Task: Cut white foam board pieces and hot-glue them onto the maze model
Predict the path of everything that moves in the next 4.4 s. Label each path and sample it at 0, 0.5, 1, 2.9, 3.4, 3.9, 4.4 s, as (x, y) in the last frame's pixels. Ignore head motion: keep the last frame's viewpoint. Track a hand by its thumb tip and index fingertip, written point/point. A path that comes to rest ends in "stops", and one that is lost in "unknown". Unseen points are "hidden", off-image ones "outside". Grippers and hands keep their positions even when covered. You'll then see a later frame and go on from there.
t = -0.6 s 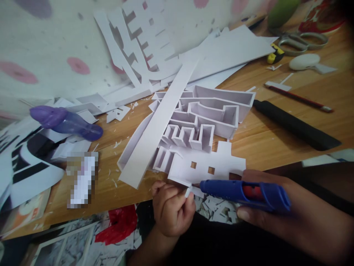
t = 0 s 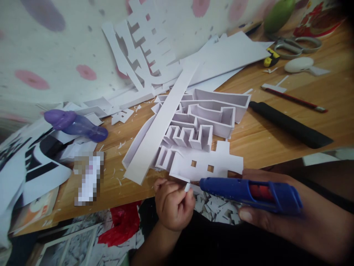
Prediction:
blue hot glue gun: (252, 194) (262, 192) (257, 192) (251, 182) (276, 183) (283, 168) (237, 175)
left hand: (187, 188)/(187, 193) (187, 188)/(187, 193) (188, 188)/(187, 193) (180, 194)/(183, 194) (186, 222)/(188, 227) (181, 208)/(182, 207) (188, 196)/(190, 198)
right hand: (241, 216)/(237, 206) (244, 214)/(232, 191) (244, 217)/(240, 205) (247, 206)/(243, 200) (265, 209)/(259, 199) (260, 183)/(247, 174) (202, 193)/(214, 180)

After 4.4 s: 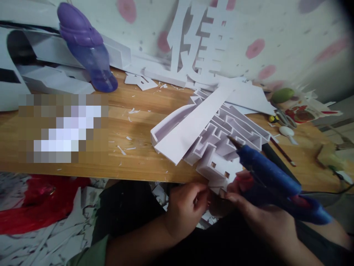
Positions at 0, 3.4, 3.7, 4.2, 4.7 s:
blue hot glue gun: (277, 183) outside outside outside outside
white foam maze model: (217, 139) (229, 143) (225, 142) (222, 139) (222, 139)
left hand: (203, 191)/(208, 192) (218, 190)/(237, 186) (219, 185)/(233, 174) (219, 184)/(224, 171) (220, 185)/(224, 173)
right hand: (229, 190)/(237, 183) (339, 254)/(319, 226) outside/(349, 242) outside/(329, 233) outside/(329, 230)

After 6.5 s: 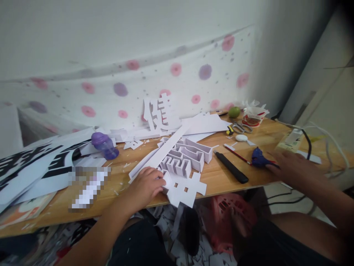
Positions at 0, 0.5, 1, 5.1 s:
long white foam strip: (165, 149) (165, 149) (165, 149) (187, 169)
white foam maze model: (180, 164) (174, 166) (164, 161) (162, 165)
left hand: (161, 186)/(165, 187) (159, 191)/(160, 193) (156, 182)/(154, 184) (140, 155)/(139, 158)
right hand: (265, 164)/(266, 157) (199, 166)/(200, 164) (187, 155)/(187, 155) (189, 179)/(177, 165)

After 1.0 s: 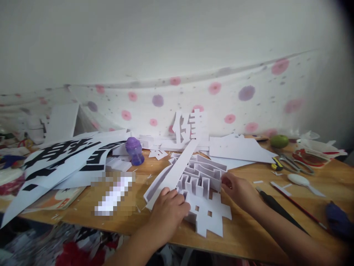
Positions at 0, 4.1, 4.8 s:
long white foam strip: (176, 171) (243, 211) (261, 203)
white foam maze model: (196, 185) (189, 186) (175, 173)
left hand: (186, 210)/(184, 213) (167, 169)/(166, 172) (161, 160)/(160, 162)
right hand: (224, 184)/(223, 184) (245, 230)/(226, 203) (255, 213)/(234, 199)

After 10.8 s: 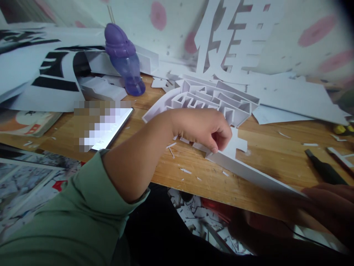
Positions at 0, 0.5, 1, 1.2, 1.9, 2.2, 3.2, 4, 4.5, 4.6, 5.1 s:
long white foam strip: (271, 185) (290, 177) hidden hidden outside outside outside outside outside outside outside
black utility knife: (326, 171) (326, 171) (326, 171) (326, 171) (329, 168) outside outside outside outside outside outside
left hand: (213, 149)/(218, 156) (221, 150)/(235, 149) unknown

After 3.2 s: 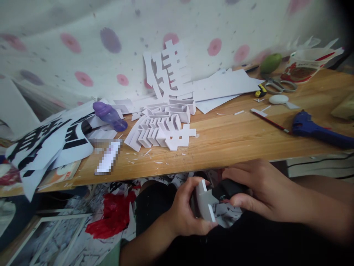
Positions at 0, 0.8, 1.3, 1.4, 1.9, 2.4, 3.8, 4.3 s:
long white foam strip: (204, 202) (204, 195) (204, 189) (210, 197) (208, 199) (198, 187) (201, 200) (203, 202)
black utility knife: (227, 190) (231, 171) (228, 169) (229, 166) (227, 173) (226, 186) (228, 192) (225, 190)
left hand: (218, 227)/(207, 188) (217, 210)/(201, 181) (206, 192)/(202, 181) (204, 196)/(208, 183) (203, 218)/(211, 180) (208, 213)/(198, 175) (210, 233)/(201, 187) (212, 233)/(203, 188)
right hand: (232, 200)/(228, 189) (230, 181)/(228, 180) (218, 182)/(220, 183) (218, 180)/(221, 180) (218, 187)/(216, 180) (223, 199)/(223, 187) (227, 205)/(228, 194) (225, 204)/(224, 190)

